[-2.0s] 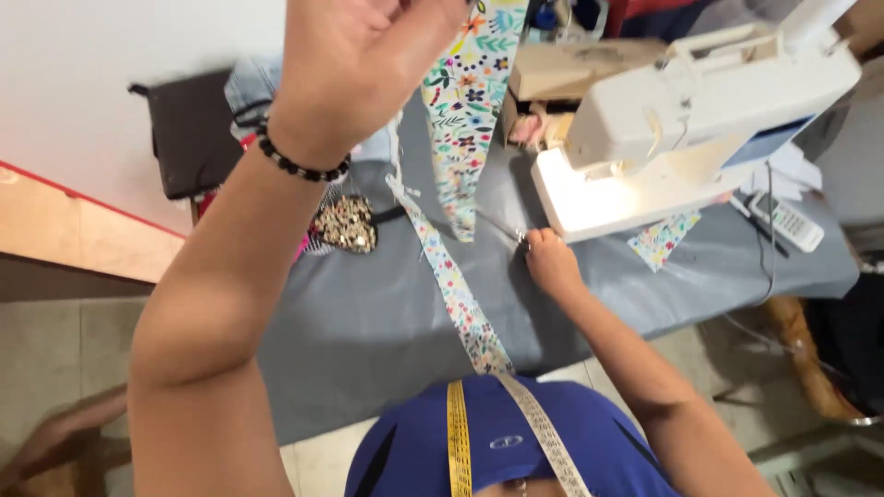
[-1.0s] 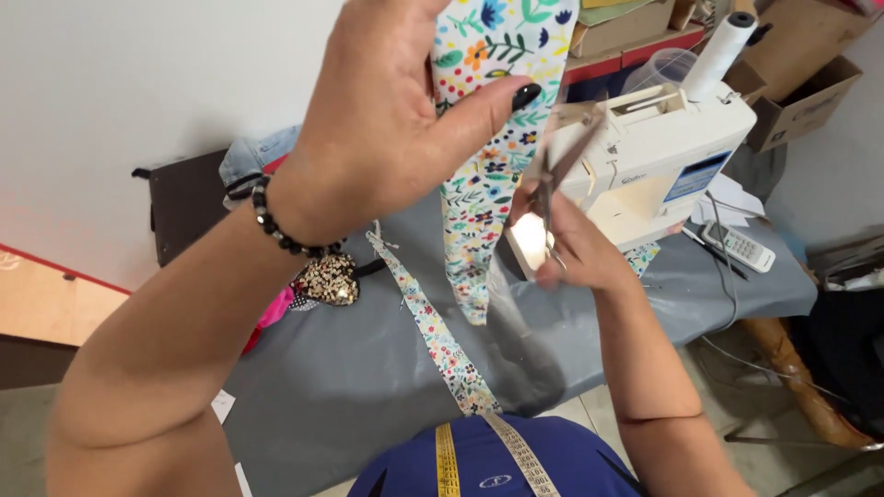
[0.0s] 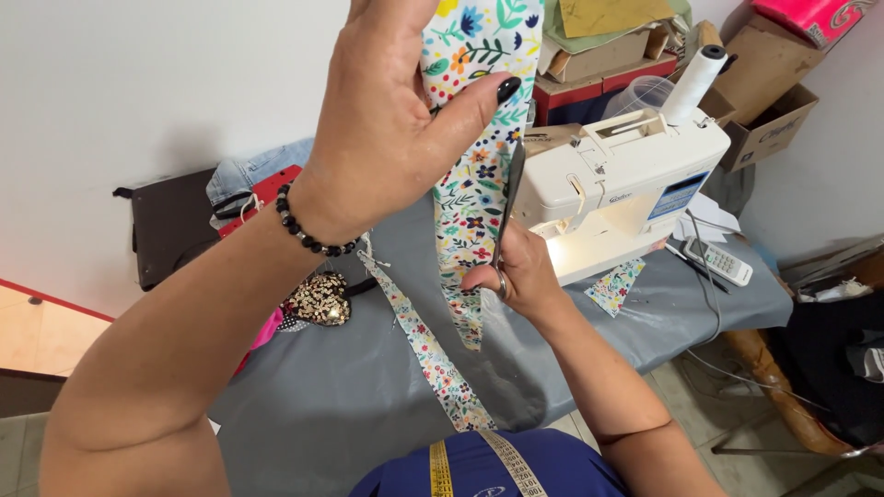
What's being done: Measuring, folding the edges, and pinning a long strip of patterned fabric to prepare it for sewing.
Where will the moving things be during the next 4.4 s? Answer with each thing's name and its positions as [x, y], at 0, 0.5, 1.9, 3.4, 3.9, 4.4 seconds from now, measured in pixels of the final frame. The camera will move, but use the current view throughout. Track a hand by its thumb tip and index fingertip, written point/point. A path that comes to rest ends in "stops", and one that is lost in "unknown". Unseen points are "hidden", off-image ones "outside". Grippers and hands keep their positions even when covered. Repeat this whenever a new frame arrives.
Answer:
wide floral fabric strip: [481, 152] [479, 169] hidden [458, 168] [459, 176] [450, 174]
metal scissors: [504, 221] [502, 225] [497, 225] [488, 202] stops
left hand: [498, 72]/outside [500, 96]/[481, 11] unknown
right hand: [468, 280]/[480, 231] [478, 290]/[478, 240] [476, 297]/[482, 256] [452, 272]/[486, 245] [460, 273]/[487, 242] [451, 279]/[474, 251]

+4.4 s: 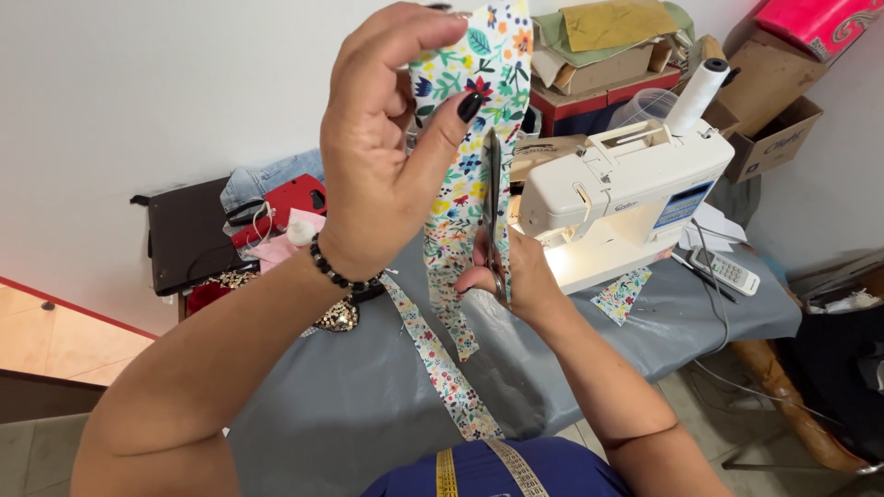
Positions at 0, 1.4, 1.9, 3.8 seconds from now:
wide floral fabric strip: [463, 179] [463, 202] [458, 210] [390, 402]
metal scissors: [493, 210] [499, 188] [491, 187] hidden
thin floral fabric trimming: [506, 248] [515, 250] [514, 256] [505, 356]
left hand: [458, 92]/[447, 28] [480, 122]/[453, 68] [471, 130]/[454, 85] [162, 490]/[168, 492]
right hand: [460, 285]/[483, 258] [468, 270]/[495, 244] [467, 276]/[482, 251] [575, 376]/[571, 370]

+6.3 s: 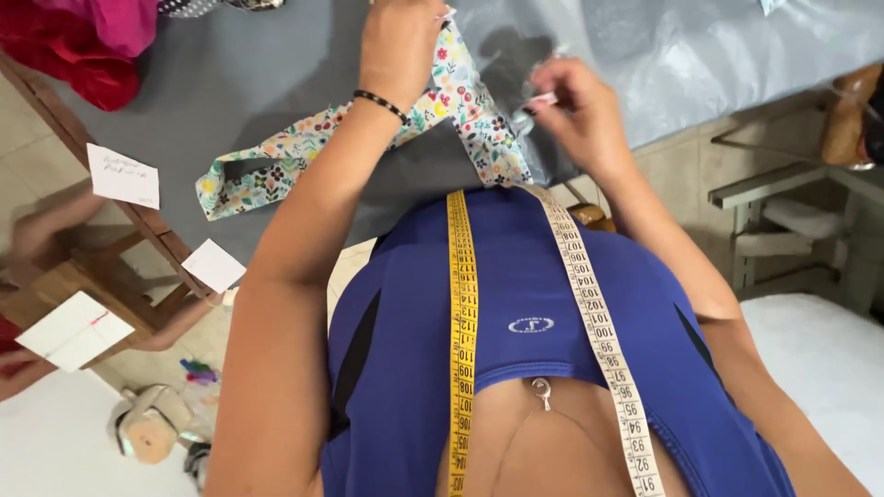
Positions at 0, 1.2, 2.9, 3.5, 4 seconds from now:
long floral fabric offcut: [470, 104] outside [681, 55] [626, 162] [630, 122]
thin floral fabric trimming: [536, 108] [579, 108] hidden hidden hidden
left hand: [430, 12]/[426, 24] outside [644, 39]/[659, 32] [611, 170]/[614, 158] [626, 154]/[631, 81]
right hand: [528, 103]/[537, 84] [564, 32]/[542, 34] [671, 108]/[667, 82] [607, 177]/[608, 118] [634, 110]/[634, 90]

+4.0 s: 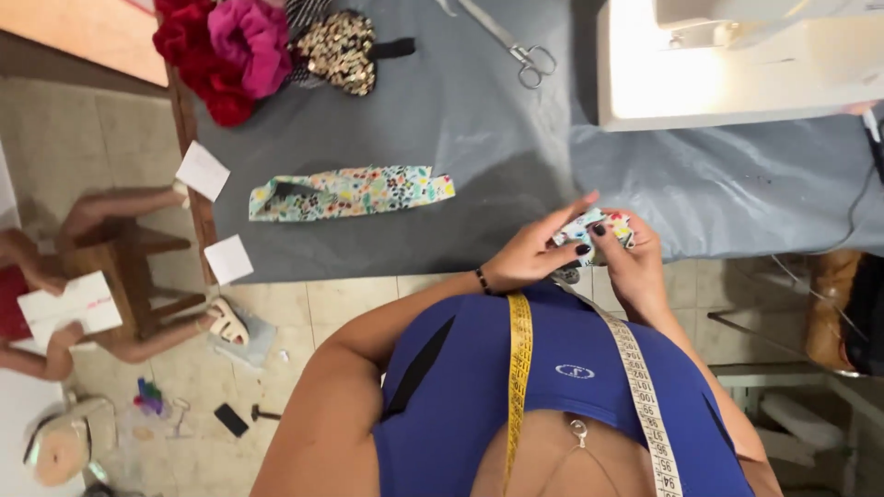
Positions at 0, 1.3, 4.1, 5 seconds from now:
long floral fabric offcut: [587, 232] [656, 264] hidden hidden
left hand: [582, 257]/[590, 201] [644, 273]/[653, 252] unknown
right hand: [594, 227]/[598, 214] [669, 275]/[678, 263] [719, 200]/[719, 199] [462, 195]/[466, 195]

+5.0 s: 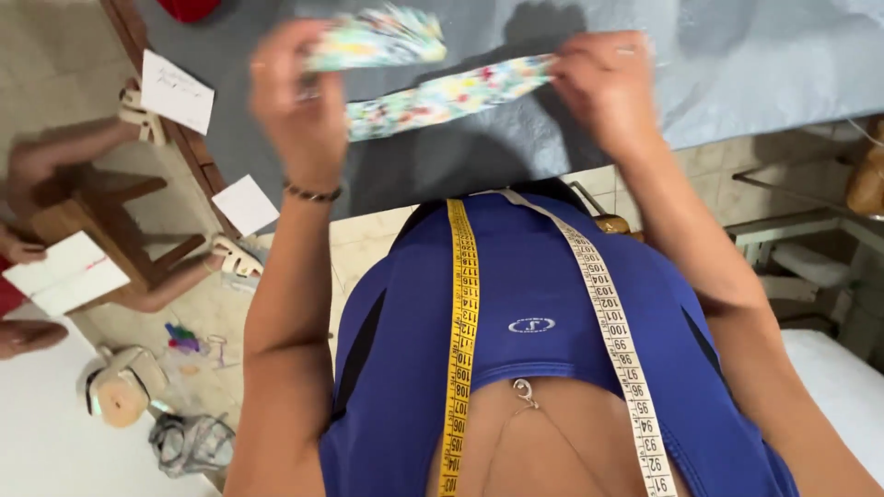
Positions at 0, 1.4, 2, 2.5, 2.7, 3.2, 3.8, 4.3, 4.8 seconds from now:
wide floral fabric strip: [401, 108] [565, 72] [649, 77] [690, 80] [713, 79] [700, 84] [635, 82] [582, 84] [644, 80]
left hand: [321, 70]/[325, 34] [366, 83]/[384, 77] [425, 96]/[419, 68] [442, 94]/[436, 93] [457, 77]/[460, 51] [542, 89]/[544, 92] [568, 96]/[572, 95] [621, 85]/[627, 98] [567, 72]/[574, 77]
right hand: [550, 69]/[554, 68] [823, 84]/[809, 71] [690, 67]/[679, 45] [571, 104]/[573, 92] [594, 93]/[597, 82] [593, 98]/[564, 97] [704, 92]/[706, 88] [664, 93]/[676, 95] [728, 76]/[731, 72]

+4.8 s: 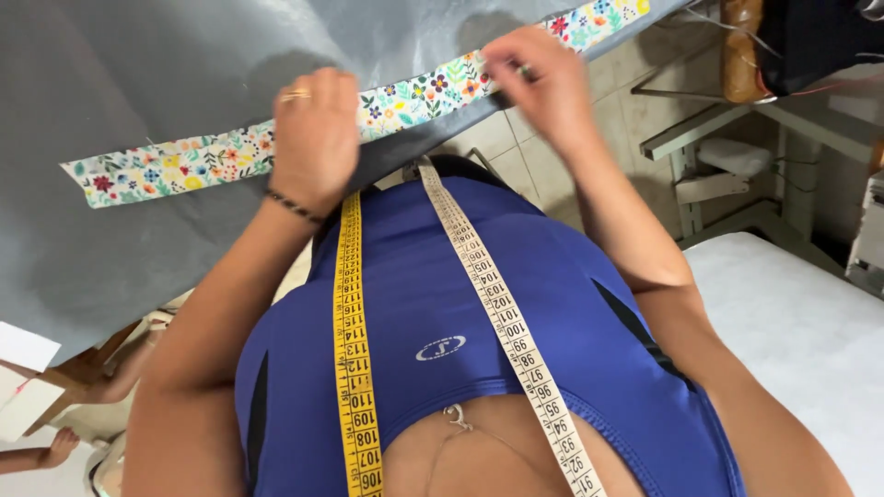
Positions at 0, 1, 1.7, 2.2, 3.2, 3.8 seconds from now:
wide floral fabric strip: [380, 110] [336, 143] [341, 150] stops
left hand: [335, 103]/[349, 103] [459, 65]/[458, 67] [466, 55]/[468, 46] [482, 65]/[490, 51] [484, 91]/[489, 87] [454, 85]/[477, 98]
right hand: [490, 63]/[488, 60] [513, 26]/[507, 25] [565, 11]/[559, 7] [534, 69]/[503, 63] [487, 110]/[491, 120] [465, 100]/[494, 80]

